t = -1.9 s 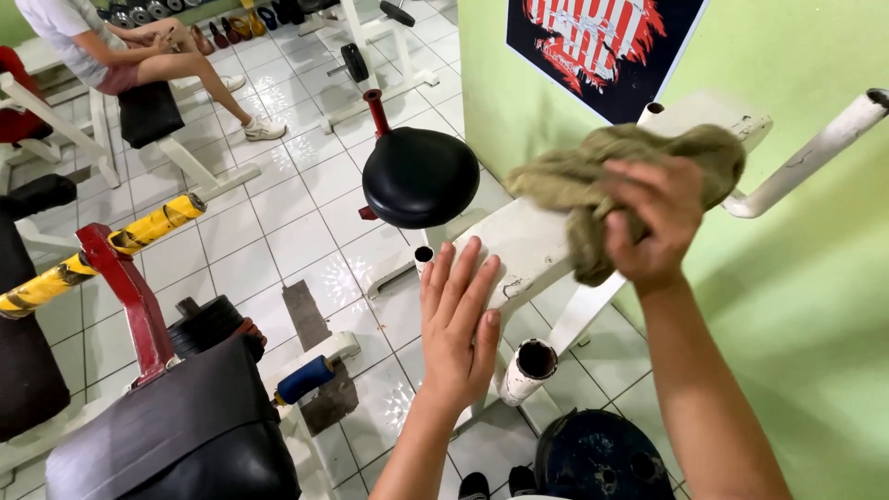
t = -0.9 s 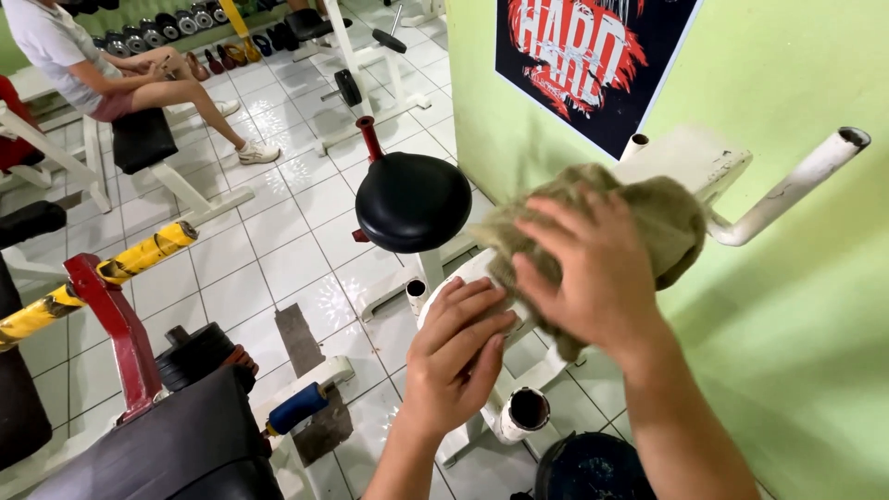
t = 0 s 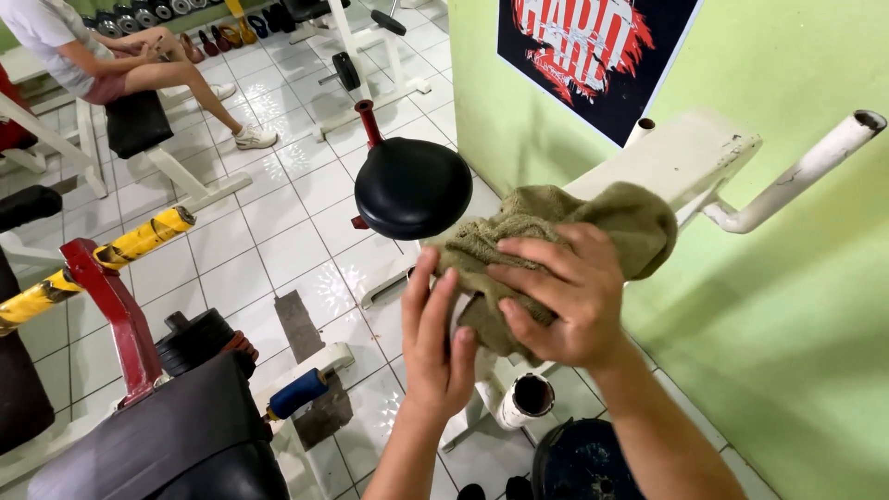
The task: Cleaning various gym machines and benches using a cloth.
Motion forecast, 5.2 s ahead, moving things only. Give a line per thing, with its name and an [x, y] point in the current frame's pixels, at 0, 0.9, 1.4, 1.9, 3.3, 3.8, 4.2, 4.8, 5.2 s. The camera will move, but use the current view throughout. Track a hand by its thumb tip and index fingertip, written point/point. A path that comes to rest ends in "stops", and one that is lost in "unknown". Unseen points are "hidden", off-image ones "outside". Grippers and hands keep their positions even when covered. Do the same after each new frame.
olive green cleaning cloth: [545, 247] [572, 235] [533, 255] [620, 214] [638, 192] [550, 248] [621, 212] [615, 214] [545, 245]
left hand: [468, 321]/[457, 271] [508, 344]/[498, 289] [488, 364]/[478, 318] [488, 354]/[463, 295] [504, 320]/[480, 265] [500, 338]/[503, 291] [481, 333]/[478, 282] [483, 313]/[473, 265] [490, 326]/[488, 279]
right hand: [497, 297]/[492, 269] [536, 265]/[529, 251] [501, 302]/[496, 284] [556, 210]/[559, 205] [623, 190]/[612, 195] [526, 293]/[515, 267] [578, 223]/[575, 215] [558, 207]/[563, 201] [522, 281]/[514, 261]

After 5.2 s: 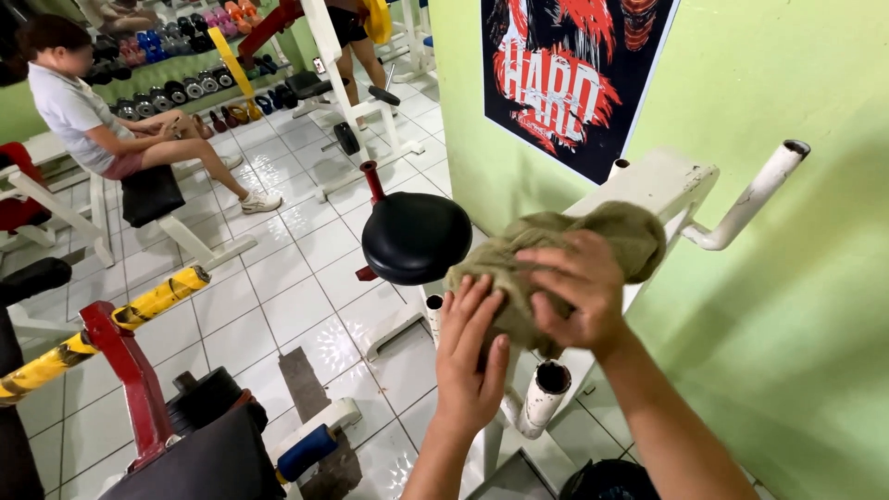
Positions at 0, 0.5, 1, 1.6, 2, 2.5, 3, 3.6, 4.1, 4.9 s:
olive green cleaning cloth: [549, 261] [554, 263] [584, 237] [542, 252] [602, 312] [622, 432] [563, 390] [558, 446] [544, 434] [428, 329]
left hand: [507, 335]/[502, 293] [510, 340]/[501, 294] [511, 341]/[514, 310] [484, 350]/[492, 332] [442, 355]/[460, 340] [444, 360]/[455, 327] [464, 414]/[483, 412] [425, 308]/[439, 307] [448, 297]/[469, 294] [394, 293]/[439, 293]
right hand: [532, 293]/[523, 278] [533, 281]/[525, 273] [586, 236]/[575, 236] [537, 267]/[527, 265] [625, 308]/[627, 295] [617, 461]/[654, 449] [512, 414]/[569, 423] [532, 437]/[552, 445] [517, 423]/[546, 442] [401, 294]/[429, 309]

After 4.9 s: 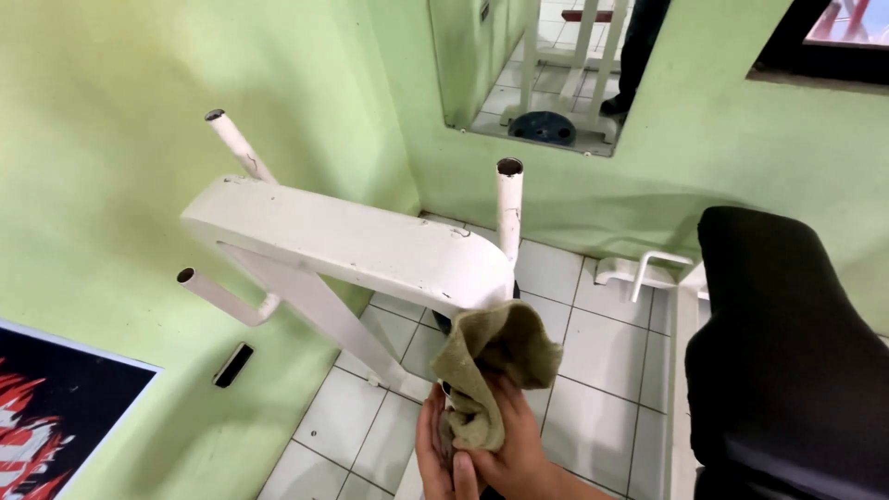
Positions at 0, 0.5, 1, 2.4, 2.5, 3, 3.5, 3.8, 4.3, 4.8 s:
olive green cleaning cloth: [489, 368] [492, 414] [470, 384] outside outside outside outside outside outside outside
left hand: [464, 455]/[431, 403] [454, 457]/[410, 413] [470, 432]/[431, 394] outside outside outside outside outside outside outside
right hand: [460, 444]/[467, 379] [534, 445]/[522, 374] [451, 415]/[474, 367] outside outside outside outside outside outside outside

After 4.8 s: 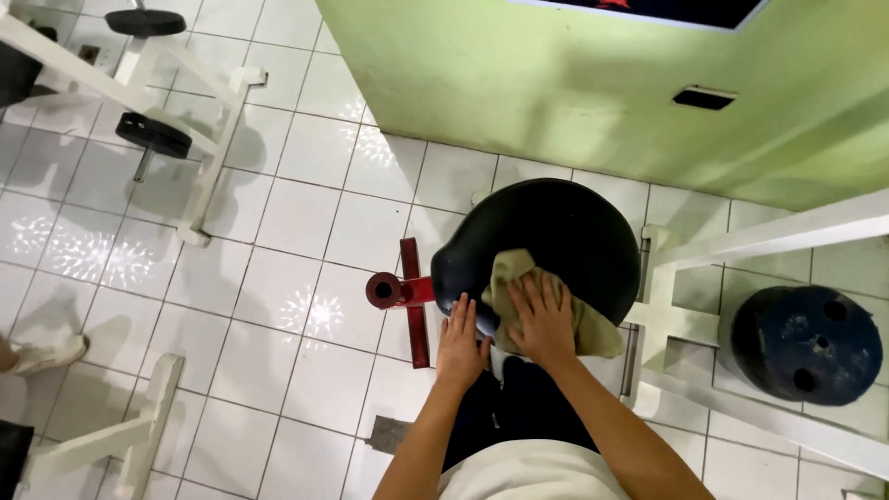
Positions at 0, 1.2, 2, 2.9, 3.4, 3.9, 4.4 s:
olive green cleaning cloth: [539, 303] [584, 276] [591, 272] [575, 213] [574, 233] [546, 317] [608, 221]
left hand: [489, 342]/[472, 301] [538, 326]/[494, 289] [535, 299]/[489, 264] [546, 296]/[514, 276] [541, 295]/[511, 283] [527, 364]/[491, 362] [576, 253]/[536, 241]
right hand: [503, 318]/[506, 281] [555, 292]/[565, 255] [567, 296]/[573, 258] [555, 235]/[551, 197] [563, 249]/[544, 225] [545, 322]/[513, 311] [617, 225]/[612, 188]

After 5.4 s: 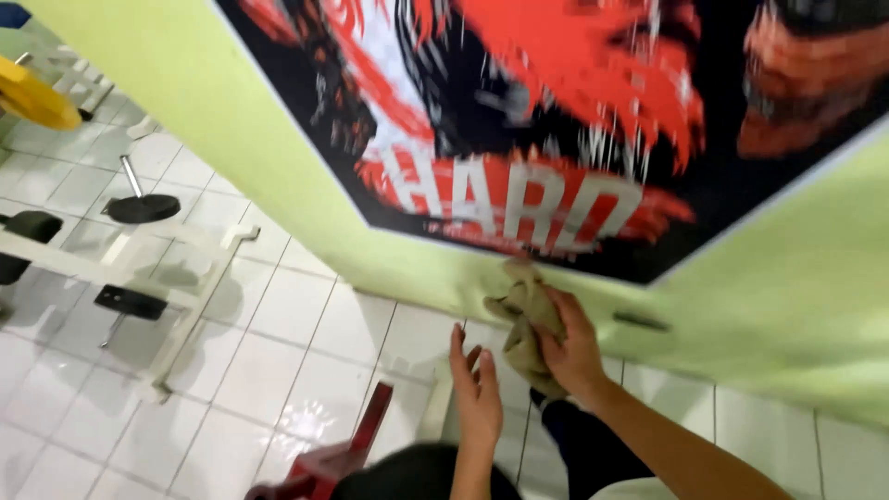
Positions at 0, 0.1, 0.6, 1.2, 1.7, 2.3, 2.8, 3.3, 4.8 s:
olive green cleaning cloth: [531, 331] [516, 292] [485, 241] [368, 219] [211, 169] [43, 197] outside outside [14, 18]
left hand: [486, 358]/[459, 331] [483, 323]/[454, 298] [450, 276]/[409, 259] [293, 231]/[252, 223] [158, 155]/[131, 141] [37, 270]/[4, 281] outside outside outside
right hand: [540, 328]/[544, 290] [526, 295]/[527, 253] [491, 242]/[485, 205] [387, 232]/[379, 195] [225, 180]/[221, 144] [65, 198]/[29, 169] outside outside [32, 20]/outside

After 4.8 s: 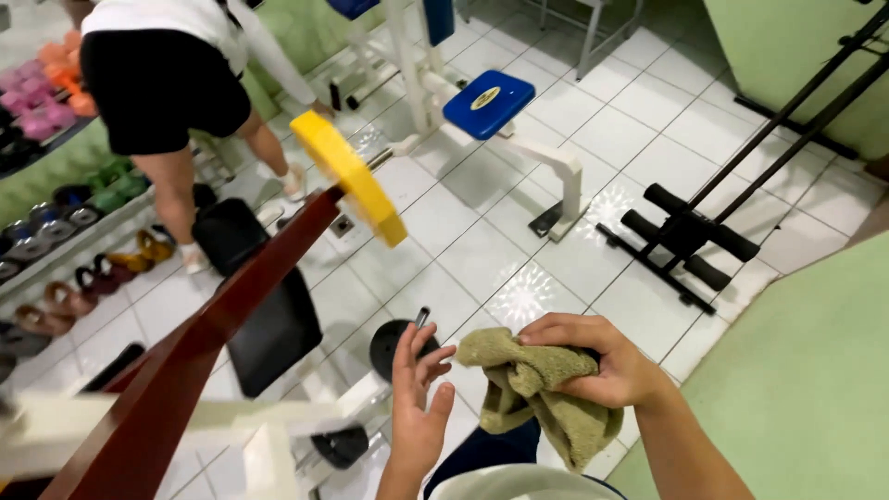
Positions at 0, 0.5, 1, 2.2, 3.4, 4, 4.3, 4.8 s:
olive green cleaning cloth: [535, 386] [699, 165] [867, 63] outside outside outside outside outside
left hand: [451, 382]/[414, 325] [652, 149]/[625, 111] [792, 48]/[757, 36] outside outside outside outside outside
right hand: [558, 391]/[525, 350] [710, 169]/[744, 132] [881, 63]/outside outside outside outside outside outside

